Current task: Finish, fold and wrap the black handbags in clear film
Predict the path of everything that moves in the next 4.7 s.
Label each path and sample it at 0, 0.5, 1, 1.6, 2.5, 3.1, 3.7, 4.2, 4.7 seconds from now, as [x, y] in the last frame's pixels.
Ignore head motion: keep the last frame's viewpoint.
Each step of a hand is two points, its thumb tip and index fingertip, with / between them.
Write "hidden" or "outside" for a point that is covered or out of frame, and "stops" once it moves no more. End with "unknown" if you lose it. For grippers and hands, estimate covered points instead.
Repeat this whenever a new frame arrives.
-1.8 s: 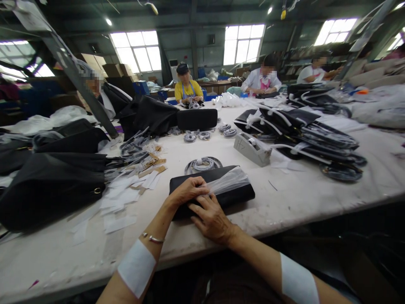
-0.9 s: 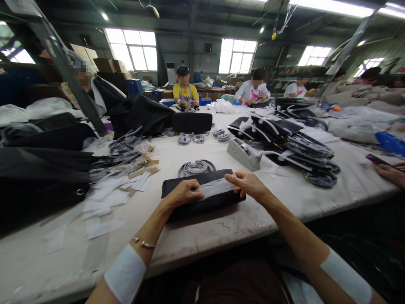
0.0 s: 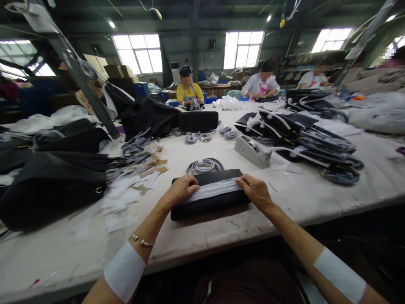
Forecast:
clear film strip: [213, 189] [212, 190] [211, 189] [211, 188] [213, 187] [211, 191] [211, 190] [206, 194] [206, 195]
left hand: [197, 187]/[198, 188] [194, 189]/[191, 191] [182, 199]/[179, 198] [180, 192]/[177, 192] [193, 184]/[191, 187] [191, 192]/[185, 195] [200, 187]/[203, 185] [233, 210]/[235, 188] [232, 207]/[238, 189]
right hand: [238, 179]/[240, 184] [237, 178]/[240, 182] [237, 178]/[241, 184] [237, 178]/[241, 183] [238, 178]/[242, 183] [238, 176]/[243, 182] [238, 178]/[241, 182] [244, 174]/[250, 178] [262, 165]/[261, 162]

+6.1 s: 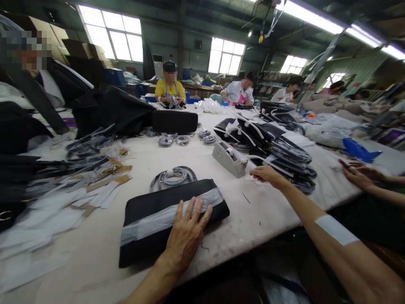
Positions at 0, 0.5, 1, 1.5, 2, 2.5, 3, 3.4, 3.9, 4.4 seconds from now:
piece of clear tape: [249, 172] [209, 195] [211, 192] [219, 192] hidden hidden hidden hidden hidden hidden
piece of clear tape: hidden hidden hidden hidden hidden [240, 155] [250, 176] [216, 196] [214, 196] [220, 191]
right hand: [247, 171]/[251, 175] [210, 199]/[216, 200] [209, 201]/[219, 193] [220, 195]/[222, 193] [245, 154]/[245, 156] [240, 153]/[241, 155] [247, 169]/[248, 172] [221, 197]/[223, 197] [214, 201]/[222, 197] [219, 195]/[223, 192]

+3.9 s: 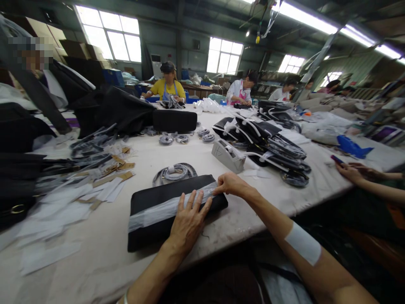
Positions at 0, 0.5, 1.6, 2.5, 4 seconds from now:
black handbag: [176, 210] [177, 209] [178, 209] [182, 206] [188, 230]
right hand: [213, 195]/[220, 192] [218, 189]/[221, 187] [202, 187]/[200, 181] [216, 186]/[213, 178] [219, 201]/[217, 195]

